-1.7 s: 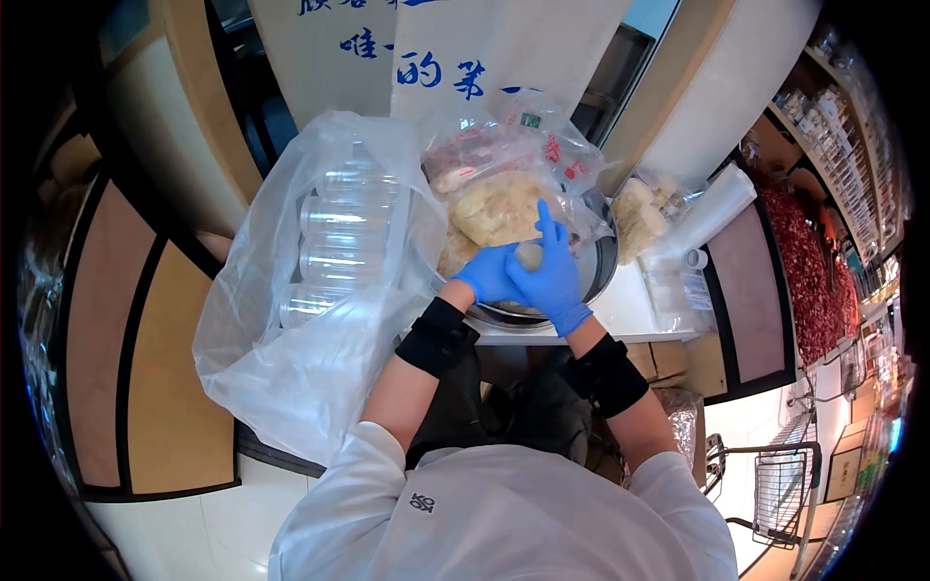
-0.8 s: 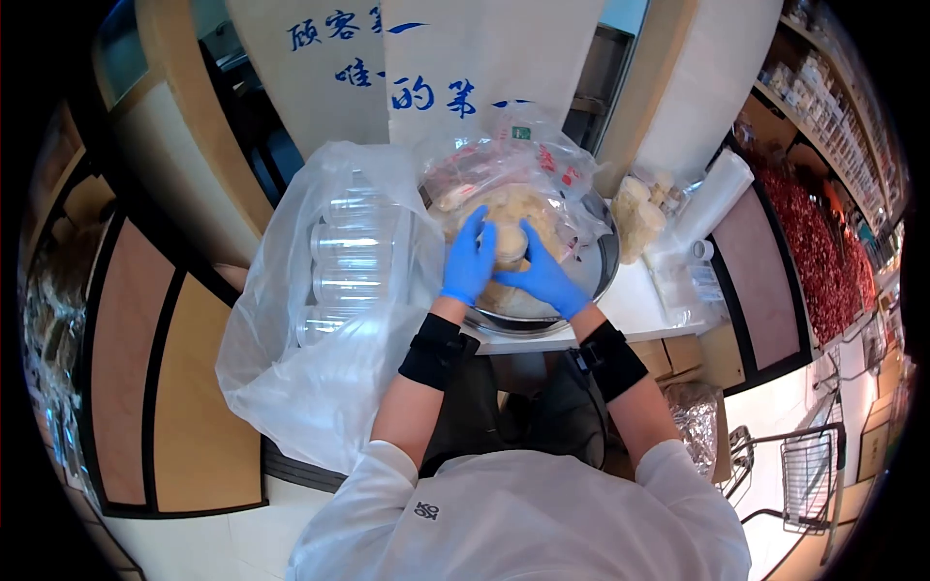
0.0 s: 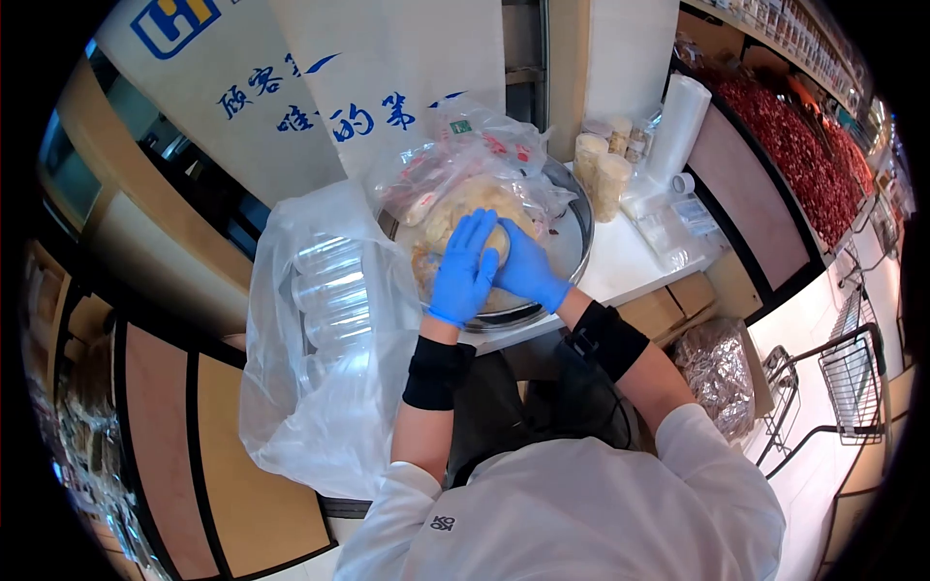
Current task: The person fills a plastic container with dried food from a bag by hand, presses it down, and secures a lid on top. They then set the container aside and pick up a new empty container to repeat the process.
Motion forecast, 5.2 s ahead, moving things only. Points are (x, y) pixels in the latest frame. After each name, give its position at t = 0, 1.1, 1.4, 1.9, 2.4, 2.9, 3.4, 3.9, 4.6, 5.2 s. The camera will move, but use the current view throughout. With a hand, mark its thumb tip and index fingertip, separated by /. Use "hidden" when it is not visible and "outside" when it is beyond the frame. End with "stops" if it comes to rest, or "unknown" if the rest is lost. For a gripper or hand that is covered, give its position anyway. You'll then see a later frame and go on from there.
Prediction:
filled clear plastic jar with lid: (491, 245) (554, 237) (645, 216) (625, 211) stops
clear plastic jar: hidden hidden hidden hidden hidden hidden hidden hidden (311, 243) (368, 285)
left hand: (482, 240)/(468, 207) (516, 264)/(493, 226) (497, 270)/(491, 267) (499, 271)/(485, 278) (484, 311)/(478, 303) (312, 532)/(320, 529) (229, 200)/(245, 202) (326, 258)/(322, 232) (307, 276)/(290, 231) (425, 309)/(358, 243)
right hand: (473, 268)/(489, 219) (587, 207)/(594, 189) (644, 189)/(669, 178) (622, 189)/(650, 166) (505, 263)/(508, 252) (506, 258)/(513, 250) (518, 239)/(522, 232) (520, 235)/(523, 231) (525, 233)/(527, 230) (516, 267)/(475, 240)

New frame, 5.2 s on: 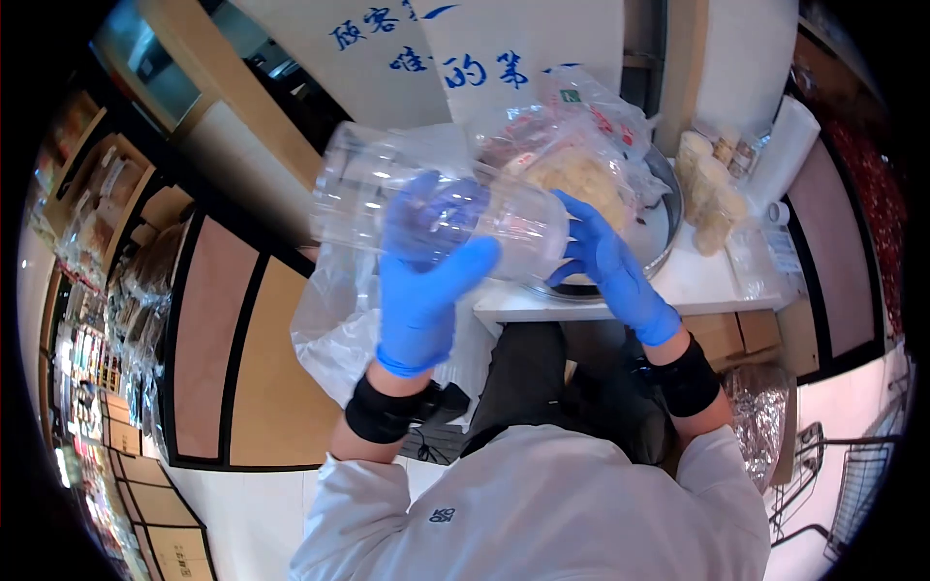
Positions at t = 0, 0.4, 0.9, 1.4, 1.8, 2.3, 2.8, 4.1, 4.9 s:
clear plastic jar: (436, 206) (519, 232) (523, 215) (536, 197) (545, 201) (528, 206) (543, 201) (542, 207) (550, 209)
clear plastic jar lid: (552, 235) (582, 259) (659, 228) hidden hidden hidden hidden hidden hidden
pale yellow dried food slice: hidden hidden hidden hidden hidden (632, 202) (560, 207) (537, 211) (542, 212)
left hand: (483, 240)/(436, 168) (524, 220)/(537, 215) (513, 196)/(526, 209) (520, 180)/(530, 188) (526, 191)/(545, 195) (537, 191)/(536, 199) (544, 189)/(546, 190) (518, 192)/(540, 193) (525, 192)/(546, 194)
right hand: (585, 231)/(554, 197) (584, 282)/(583, 232) (650, 238)/(668, 207) (620, 207)/(607, 193) (607, 215)/(614, 205) (649, 205)/(652, 192) (577, 212)/(577, 203) (615, 214)/(606, 202) (595, 230)/(602, 227)

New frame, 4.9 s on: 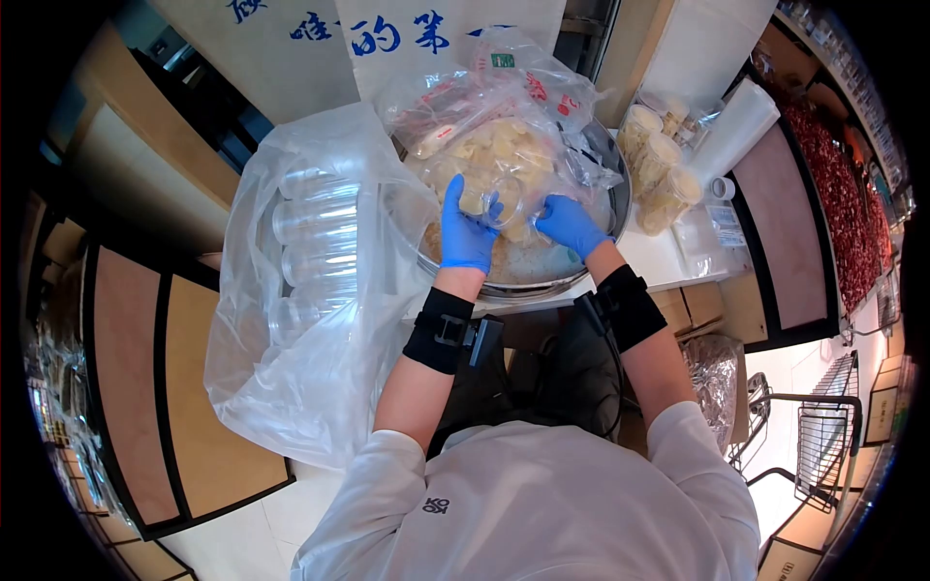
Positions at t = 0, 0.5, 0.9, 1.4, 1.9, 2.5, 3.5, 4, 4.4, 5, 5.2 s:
clear plastic jar: (482, 196) (484, 197) (482, 201) (482, 201) (483, 200) (481, 199) (472, 193) stops
pale yellow dried food slice: hidden hidden (576, 208) (524, 202) (513, 211) (494, 212) (473, 199) (475, 198) (470, 192) (472, 198) (478, 200)
right hand: (533, 213)/(538, 209) (528, 208)/(526, 201) (589, 208)/(596, 206) (539, 213)/(541, 204) (531, 211)/(531, 200) (532, 219)/(516, 205) (496, 222)/(481, 188) (503, 223)/(482, 192) (518, 231)/(501, 208) (516, 220)/(511, 200) (515, 217)/(510, 200)

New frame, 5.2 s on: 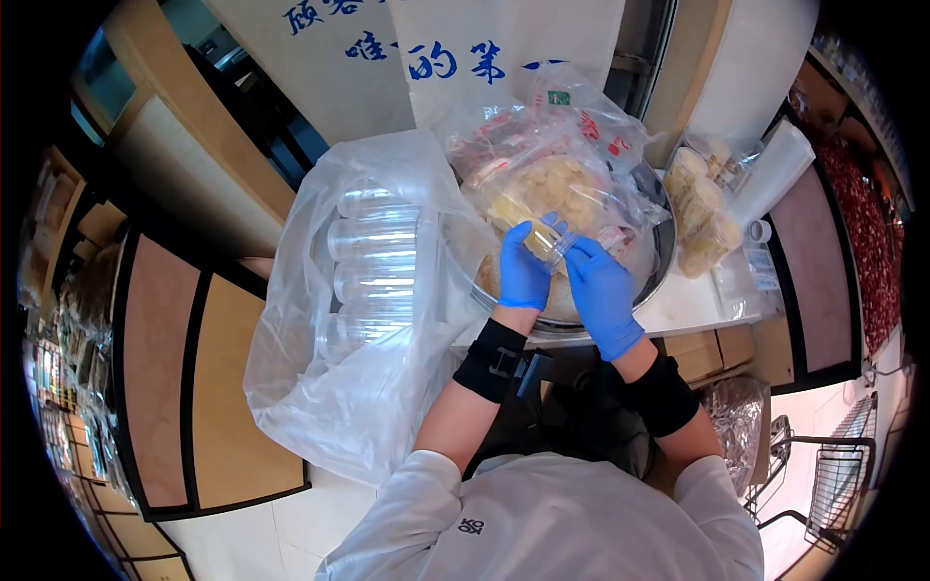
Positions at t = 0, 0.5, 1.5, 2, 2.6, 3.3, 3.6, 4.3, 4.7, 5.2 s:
pale yellow dried food slice: (535, 237) (520, 215) (530, 220) (528, 214) (525, 209) (530, 208) (524, 208) (517, 221) (529, 221) (529, 215)
left hand: (522, 220)/(546, 209) (528, 223)/(549, 206) (516, 220)/(548, 206) (528, 223)/(551, 210) (531, 225)/(559, 217) (526, 218)/(565, 216) (522, 217)/(567, 219) (502, 215)/(542, 210) (512, 213)/(548, 211) (534, 216)/(549, 214)
right hand: (570, 257)/(566, 240) (562, 259)/(557, 244) (566, 272)/(549, 256) (560, 254)/(551, 225) (549, 246)/(545, 219) (543, 263)/(532, 224) (545, 271)/(537, 221) (553, 267)/(542, 228) (564, 276)/(555, 239) (581, 271)/(557, 229)

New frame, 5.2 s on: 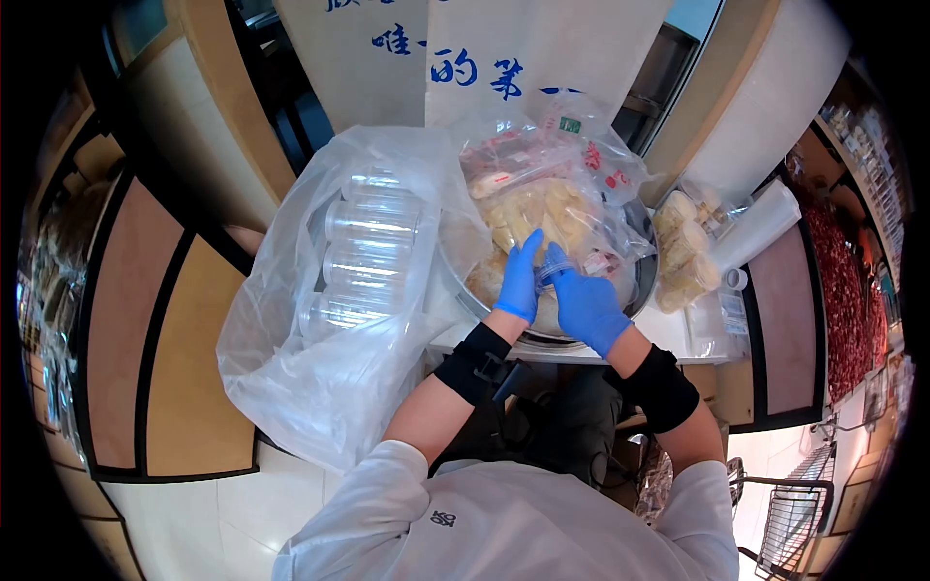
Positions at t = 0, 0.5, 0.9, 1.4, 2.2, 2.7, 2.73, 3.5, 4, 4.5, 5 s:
clear plastic jar: (533, 247) (535, 243) (526, 249) (515, 248) (521, 248) (528, 246) (527, 245) (520, 241) (526, 249) stops
pale yellow dried food slice: (526, 229) (526, 228) (521, 240) (512, 242) (517, 244) (524, 239) (523, 238) hidden hidden hidden hidden
pale yellow dried food slice: hidden hidden hidden hidden hidden (585, 269) (575, 267) (525, 243) hidden hidden hidden
left hand: (532, 231)/(544, 232) (532, 229)/(538, 227) (505, 226)/(532, 228) (491, 229)/(521, 233) (500, 226)/(523, 230) (505, 228)/(527, 226) (505, 228)/(527, 225) (515, 231)/(530, 228) (516, 230)/(538, 229) (525, 231)/(541, 232) (524, 231)/(540, 233)
right hand: (567, 289)/(551, 247) (566, 290)/(556, 248) (566, 292)/(553, 264) (576, 269)/(575, 269) (566, 275)/(569, 277) (602, 272)/(607, 264) (595, 273)/(600, 264) (541, 271)/(537, 231) (555, 281)/(538, 263) (556, 281)/(536, 266) (555, 278)/(536, 254)

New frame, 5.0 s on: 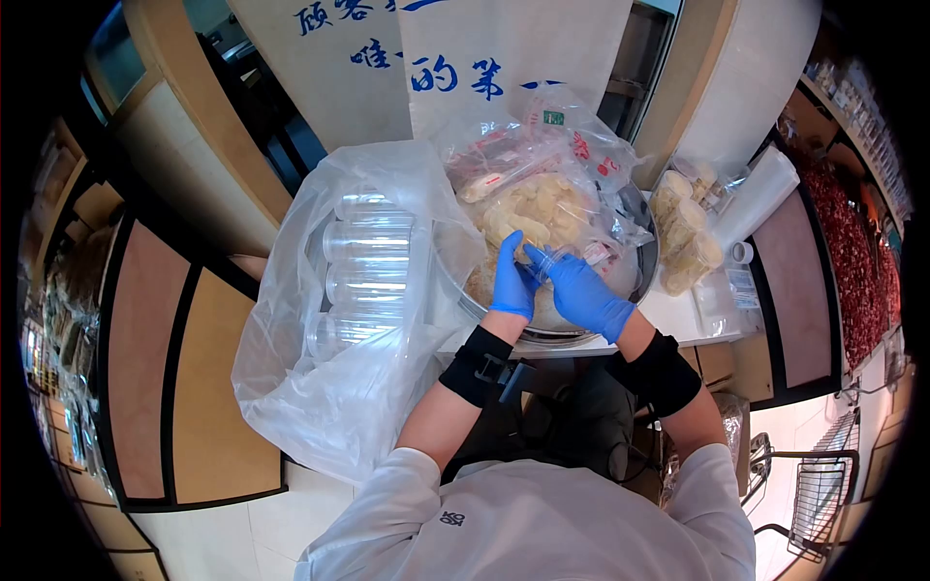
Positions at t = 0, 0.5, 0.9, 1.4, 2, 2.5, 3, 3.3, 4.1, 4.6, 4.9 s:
clear plastic jar: (523, 245) (524, 248) (526, 247) (521, 245) (520, 245) (522, 243) (521, 244) (503, 233) (498, 236) stops
left hand: (516, 231)/(533, 230) (518, 231)/(542, 234) (519, 229)/(540, 233) (500, 233)/(528, 219) (510, 229)/(538, 223) (508, 229)/(534, 225) (513, 223)/(532, 220) (476, 212)/(497, 212) stops
right hand: (552, 274)/(531, 251) (553, 295)/(525, 245) (543, 289)/(526, 239) (554, 278)/(538, 242) (537, 259)/(529, 233) (550, 267)/(534, 235) (566, 274)/(546, 244) (590, 257)/(586, 253) (541, 268)/(540, 256) stops

